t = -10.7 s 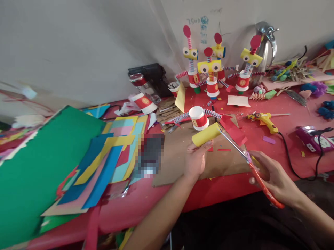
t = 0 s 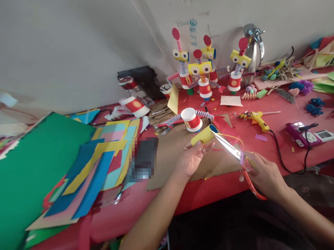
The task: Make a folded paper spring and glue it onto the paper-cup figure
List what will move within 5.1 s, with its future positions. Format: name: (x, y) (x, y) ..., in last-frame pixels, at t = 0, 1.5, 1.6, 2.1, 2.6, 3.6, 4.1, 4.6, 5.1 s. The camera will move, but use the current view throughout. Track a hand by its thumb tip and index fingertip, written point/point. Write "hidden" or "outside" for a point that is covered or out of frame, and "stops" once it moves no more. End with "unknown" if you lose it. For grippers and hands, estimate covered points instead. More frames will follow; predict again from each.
scissors with red and yellow handles: (243, 160) (246, 155) (249, 149) (246, 142) (247, 135) (242, 135) stops
left hand: (201, 141)/(199, 140) (203, 142)/(202, 131) (201, 140)/(201, 133) (196, 134)/(200, 136) (209, 145)/(196, 131) (201, 137)/(197, 131) (206, 141)/(203, 137) (201, 137)/(198, 136) (201, 141)/(202, 138)
right hand: (246, 168)/(240, 154) (247, 163)/(243, 150) (247, 158)/(246, 148) (248, 148)/(247, 140) (251, 142)/(250, 132) (210, 134)/(210, 135) (209, 138)/(214, 145) (212, 134)/(212, 137) (206, 149)/(205, 133)

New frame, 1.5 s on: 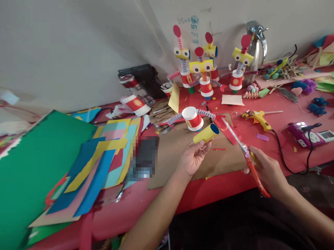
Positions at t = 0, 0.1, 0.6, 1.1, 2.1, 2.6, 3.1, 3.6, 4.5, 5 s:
yellow paper tube with blue lining: (206, 134) (205, 134) (204, 133) (203, 139) (203, 132) (205, 134) (204, 131) (203, 141) (208, 141) (200, 131)
scissors with red and yellow handles: (247, 154) (250, 148) (248, 142) (249, 135) (244, 135) stops
left hand: (204, 141)/(203, 130) (202, 140)/(202, 132) (197, 134)/(201, 136) (210, 145)/(197, 130) (202, 136)/(198, 130) (207, 140)/(204, 137) (202, 136)/(199, 135) (202, 140)/(203, 137) (210, 151)/(199, 126) (198, 135)/(195, 131)
right hand: (248, 163)/(244, 150) (248, 158)/(247, 147) (250, 148)/(248, 139) (253, 142)/(251, 131) (211, 133)/(212, 135) (210, 137)/(215, 144) (213, 133)/(213, 136) (207, 149)/(206, 132) (211, 143)/(205, 134) (211, 137)/(215, 128)

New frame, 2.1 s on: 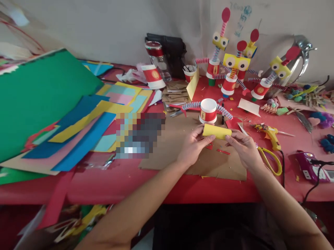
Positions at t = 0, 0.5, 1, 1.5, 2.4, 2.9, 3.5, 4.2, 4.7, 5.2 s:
yellow paper tube with blue lining: (217, 131) (218, 134) (218, 130) (214, 140) (219, 142) (215, 129) (221, 129) (212, 97) (213, 98) (215, 143)
left hand: (215, 135)/(212, 127) (218, 141)/(215, 136) (214, 134)/(211, 132) (211, 138)/(212, 135) (220, 154)/(217, 125) (213, 132)/(208, 127) (212, 134)/(209, 120) (193, 118)/(185, 112) (193, 119)/(184, 112) (209, 136)/(219, 133)
right hand: (225, 135)/(223, 136) (222, 139)/(224, 147) (227, 136)/(225, 139) (218, 150)/(223, 134) (220, 145)/(218, 134) (225, 140)/(230, 132) (230, 136)/(230, 136) (220, 106)/(221, 107) (221, 106)/(222, 105) (226, 144)/(229, 146)

